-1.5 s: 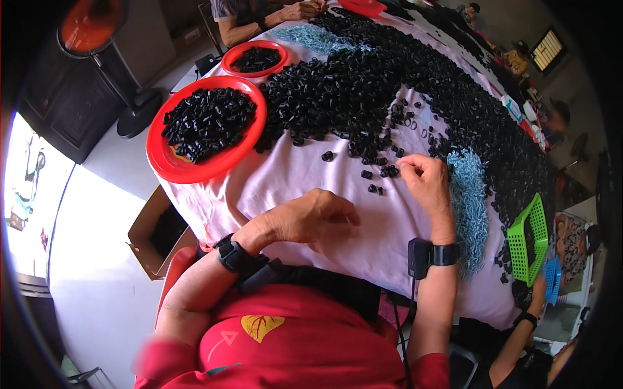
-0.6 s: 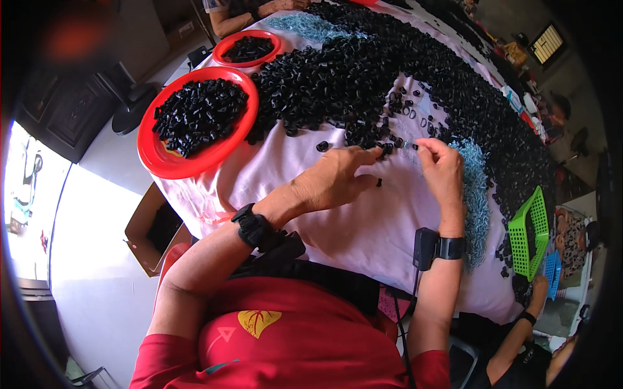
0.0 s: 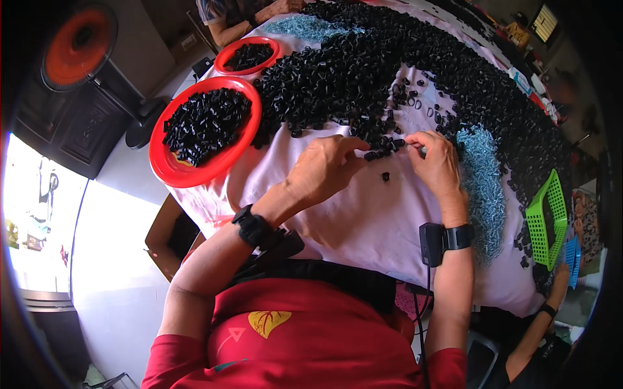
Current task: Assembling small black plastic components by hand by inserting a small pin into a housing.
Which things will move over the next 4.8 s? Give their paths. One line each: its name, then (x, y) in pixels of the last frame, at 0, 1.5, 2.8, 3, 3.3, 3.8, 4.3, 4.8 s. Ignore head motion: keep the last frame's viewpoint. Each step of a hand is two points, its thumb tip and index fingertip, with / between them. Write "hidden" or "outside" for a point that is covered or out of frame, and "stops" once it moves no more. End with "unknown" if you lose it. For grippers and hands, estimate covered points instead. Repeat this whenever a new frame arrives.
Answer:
small light blue pin: (406, 145) (373, 152) (376, 150) (376, 149) (375, 149) hidden hidden hidden
left hand: (359, 165)/(362, 153) (369, 145)/(368, 167) (371, 147)/(376, 166) (371, 150)/(374, 163) (373, 149)/(372, 158) (364, 137)/(364, 158) (371, 144)/(371, 163) (365, 171)/(373, 158)
right hand: (413, 147)/(410, 139) (383, 152)/(379, 144) (384, 152)/(381, 147) (383, 152)/(381, 147) (382, 151)/(381, 148) (419, 143)/(430, 153) (381, 155)/(377, 150) (396, 158)/(394, 161)

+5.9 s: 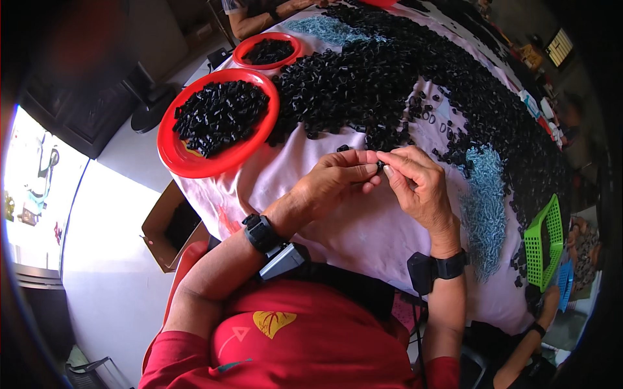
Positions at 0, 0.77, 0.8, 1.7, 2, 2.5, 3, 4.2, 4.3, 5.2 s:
small black plastic housing: (379, 167) (357, 166) (357, 167) (366, 173) (366, 172) (367, 178) (372, 173) (377, 165) stops
small black plastic cap: hidden (383, 164) (382, 163) (370, 169) (369, 171) hidden hidden hidden hidden hidden
left hand: (371, 165)/(380, 159) (353, 168)/(360, 166) (353, 168)/(360, 166) (364, 176)/(367, 172) (365, 176)/(368, 173) (369, 184)/(365, 181) (370, 182)/(366, 178) (367, 160)/(380, 173) (370, 168)/(384, 179) (367, 172)/(381, 175)
right hand: (391, 168)/(381, 153) (392, 166)/(389, 156) (391, 167)/(388, 156) (379, 171)/(375, 159) (379, 173)/(375, 165) (379, 177)/(376, 172) (381, 176)/(378, 165) (376, 179)/(373, 152) stops

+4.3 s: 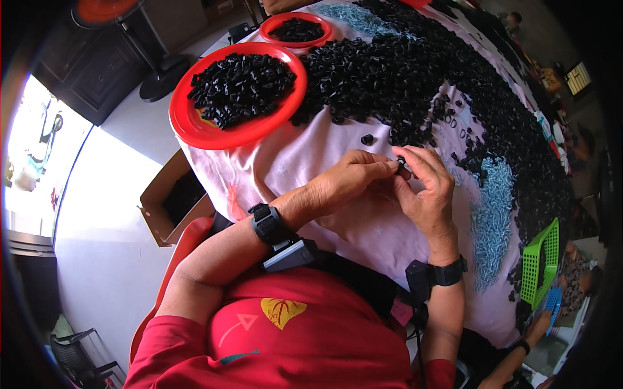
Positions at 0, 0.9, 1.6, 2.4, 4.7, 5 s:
left hand: (393, 162)/(403, 175) (391, 165)/(402, 171) (381, 153)/(393, 166) (266, 68)/(277, 67) unknown
right hand: (397, 175)/(397, 149) (394, 176)/(400, 146) (394, 173)/(398, 151) (427, 154)/(425, 141) (443, 162)/(442, 154) (434, 162)/(434, 156)

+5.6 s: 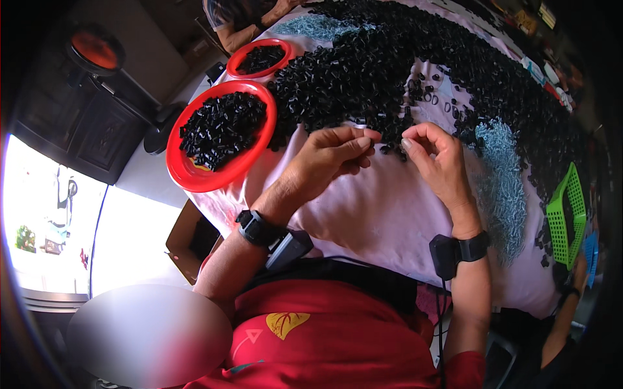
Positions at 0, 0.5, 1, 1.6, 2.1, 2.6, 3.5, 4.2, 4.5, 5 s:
small black plastic housing: hidden hidden hidden (381, 164) (381, 159) (380, 155) (346, 143) (356, 154) (367, 158) (369, 161)
left hand: (366, 142)/(377, 140) (396, 152)/(400, 161) (383, 152)/(396, 169) (376, 153)/(395, 165) (368, 157)/(379, 152) (367, 154)/(377, 153) (338, 144)/(346, 146) (348, 156)/(360, 153) (360, 161)/(368, 159) (365, 164)/(370, 163)
right hand: (406, 143)/(407, 141) (401, 145)/(399, 142) (446, 129)/(449, 127) (400, 150)/(395, 148) (395, 155)/(393, 151) (392, 159)/(390, 153) (411, 149)/(405, 139) (398, 158)/(395, 151) (389, 156)/(392, 149) (384, 159)/(377, 147)

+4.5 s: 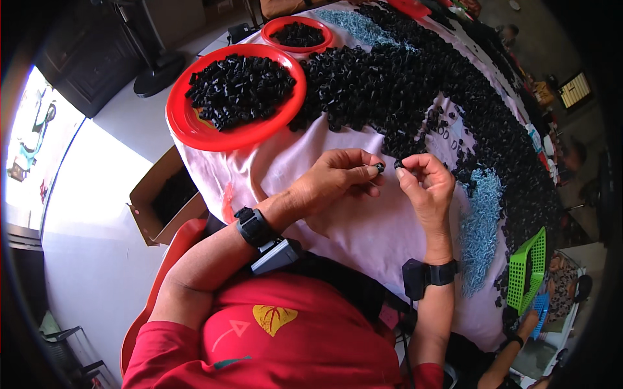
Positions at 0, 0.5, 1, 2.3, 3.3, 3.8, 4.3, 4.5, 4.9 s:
small black plastic cap: (398, 164) (391, 169) (387, 172) hidden hidden hidden hidden hidden hidden
left hand: (373, 168)/(379, 168) (377, 172)/(379, 172) (376, 176)/(376, 172) (378, 182)/(377, 180) (380, 167)/(383, 168) (382, 166)/(387, 172) (379, 172)/(386, 184) (378, 170)/(387, 184) (380, 173)/(387, 178)
right hand: (398, 172)/(402, 166) (395, 174)/(393, 160) (393, 176)/(390, 164) (391, 181)/(389, 173) (385, 183)/(390, 158) (384, 182)/(388, 155) (385, 183)/(385, 163) (385, 182)/(387, 161) (383, 185)/(390, 157)

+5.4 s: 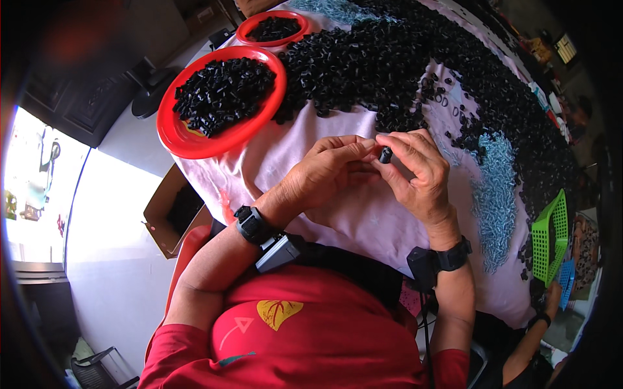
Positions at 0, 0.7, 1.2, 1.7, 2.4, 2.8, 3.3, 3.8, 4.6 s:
small light blue pin: hidden hidden hidden hidden hidden (448, 136) (418, 138) (425, 130) (397, 146)
left hand: (364, 142)/(377, 147) (241, 69)/(262, 69) (339, 124)/(344, 129) (325, 120)/(328, 132) (329, 121)/(331, 133) (345, 127)/(347, 130) (367, 134)/(377, 127) (401, 145)/(406, 140) (377, 135)/(386, 136)
right hand: (383, 160)/(382, 136) (415, 142)/(414, 133) (449, 137)/(446, 130) (436, 141)/(428, 132) (449, 148)/(449, 142) (452, 144)/(450, 137) (429, 142)/(424, 134) (434, 138)/(432, 129) (406, 150)/(404, 140)

